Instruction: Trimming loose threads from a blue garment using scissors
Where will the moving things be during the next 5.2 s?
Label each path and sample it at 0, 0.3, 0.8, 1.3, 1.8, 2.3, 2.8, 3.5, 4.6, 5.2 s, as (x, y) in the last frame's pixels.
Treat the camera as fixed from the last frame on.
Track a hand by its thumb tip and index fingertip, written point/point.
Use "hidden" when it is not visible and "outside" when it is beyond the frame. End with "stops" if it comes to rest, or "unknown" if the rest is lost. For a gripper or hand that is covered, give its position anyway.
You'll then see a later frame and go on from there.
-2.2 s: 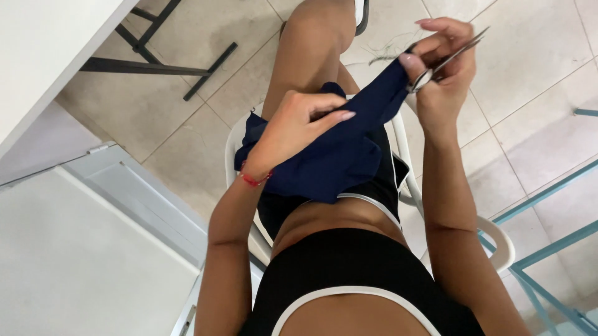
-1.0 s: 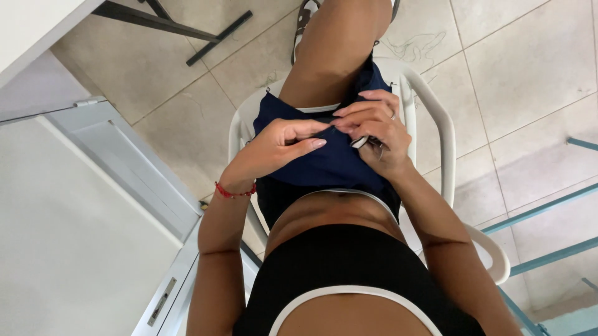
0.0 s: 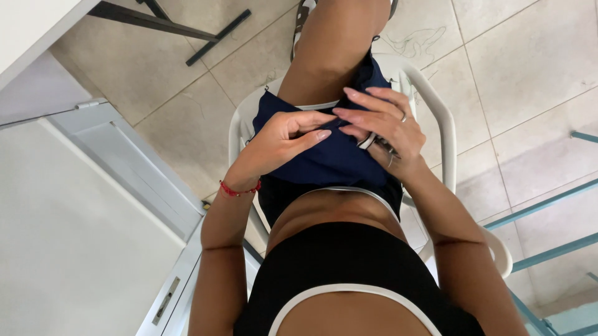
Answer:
navy blue garment: (335, 149) (336, 148) (342, 129) (340, 126) (343, 125) (338, 146) (342, 143) (344, 142) (336, 118) (334, 118)
small metal scissors: (378, 146) (382, 146) (369, 154) (360, 155) (368, 154) (387, 132) (386, 127) (378, 114) (368, 170) (365, 167)
left hand: (324, 133)/(341, 122) (324, 131)/(341, 121) (325, 126)/(342, 113) (325, 128)/(343, 115) (323, 130)/(342, 119) (328, 131)/(346, 121) (334, 128)/(352, 116) (337, 127)/(344, 114) (323, 151)/(329, 155) (320, 152)/(331, 157)
right hand: (344, 126)/(349, 117) (356, 121)/(354, 125) (381, 181)/(328, 168) (370, 180)/(324, 175) (378, 182)/(330, 169) (343, 122)/(353, 112) (364, 97)/(370, 102) (351, 113)/(355, 104) (392, 183)/(355, 205) (384, 181)/(353, 202)

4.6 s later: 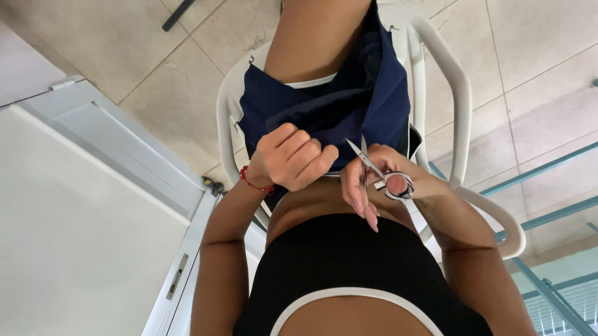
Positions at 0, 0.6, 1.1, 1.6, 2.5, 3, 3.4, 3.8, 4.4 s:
small metal scissors: (376, 170) (372, 167) (407, 152) (403, 143) (382, 163) (415, 176) (380, 184) stops
left hand: (322, 153)/(329, 151) (319, 155)/(332, 153) (316, 154)/(330, 153) (317, 152)/(329, 154) (344, 157)/(339, 142) (344, 140)/(347, 142) (349, 146)/(300, 167) (349, 147)/(305, 166) (350, 149)/(312, 164)
right hand: (404, 190)/(360, 205) (395, 187)/(358, 204) (359, 164)/(363, 153) (367, 124)/(372, 124) (373, 147)/(375, 149) (406, 220)/(374, 142) (381, 229)/(350, 163) (391, 223)/(348, 163) (391, 215)/(348, 161)

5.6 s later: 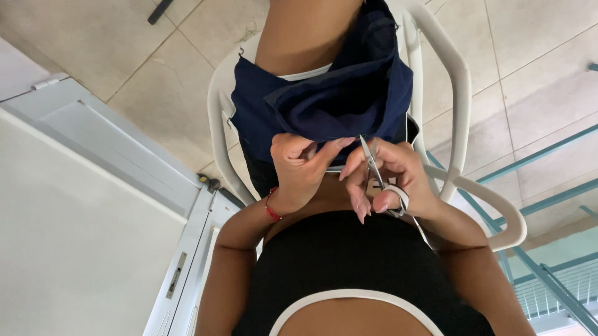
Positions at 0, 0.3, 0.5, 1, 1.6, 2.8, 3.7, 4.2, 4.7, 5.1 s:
left hand: (351, 144)/(325, 153) (350, 145)/(327, 152) (351, 145)/(330, 151) (350, 144)/(333, 148) (349, 144)/(339, 145) (348, 145)/(350, 141) stops
right hand: (376, 215)/(348, 177) (377, 212)/(348, 177) (370, 212)/(346, 173) (375, 214)/(348, 176) (385, 210)/(350, 174) (369, 217)/(343, 183) (367, 217)/(340, 181) stops

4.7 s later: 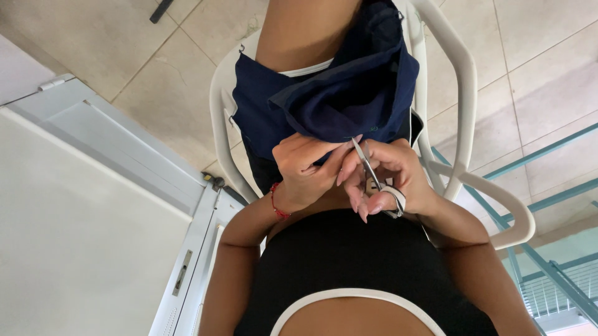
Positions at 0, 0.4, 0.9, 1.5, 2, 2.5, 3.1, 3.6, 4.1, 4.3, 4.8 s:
left hand: (351, 141)/(350, 142) (349, 141)/(349, 141) (350, 140)/(350, 142) (352, 142)/(351, 141) (352, 141)/(351, 141) (352, 141)/(351, 142) (349, 143)/(349, 140) (347, 148)/(349, 144) (345, 136)/(330, 169) (343, 138)/(337, 162) (345, 144)/(340, 162)
right hand: (366, 214)/(345, 180) (366, 214)/(347, 178) (370, 214)/(347, 183) (366, 214)/(343, 183) (380, 211)/(344, 184) (387, 210)/(344, 185) (370, 212)/(340, 178) (374, 213)/(345, 181) (363, 215)/(339, 179) (363, 217)/(339, 181) (374, 217)/(342, 184)

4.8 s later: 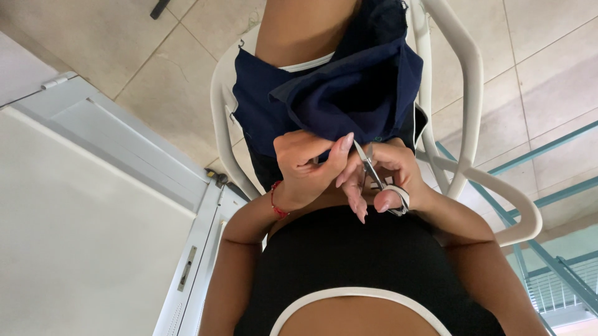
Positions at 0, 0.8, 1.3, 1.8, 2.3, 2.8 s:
small metal scissors: (376, 176) (373, 178) (371, 177) (368, 178) (402, 173) (385, 157)
left hand: (347, 140)/(341, 159) (346, 142)/(339, 158) (346, 144)/(341, 158) (344, 143)/(337, 163) (343, 139)/(330, 162) (336, 137)/(323, 170)
right hand: (376, 215)/(343, 182) (375, 222)/(341, 186) (375, 219)/(343, 181) (361, 228)/(337, 184) (399, 224)/(360, 191) (344, 145)/(348, 128)

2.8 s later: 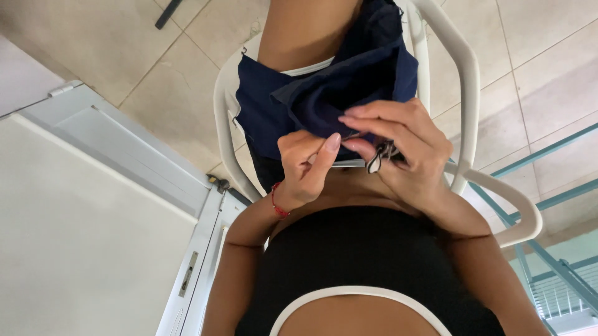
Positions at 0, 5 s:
navy blue garment: (333, 93) (325, 76)
left hand: (336, 138)/(323, 171) (302, 109)/(302, 103)

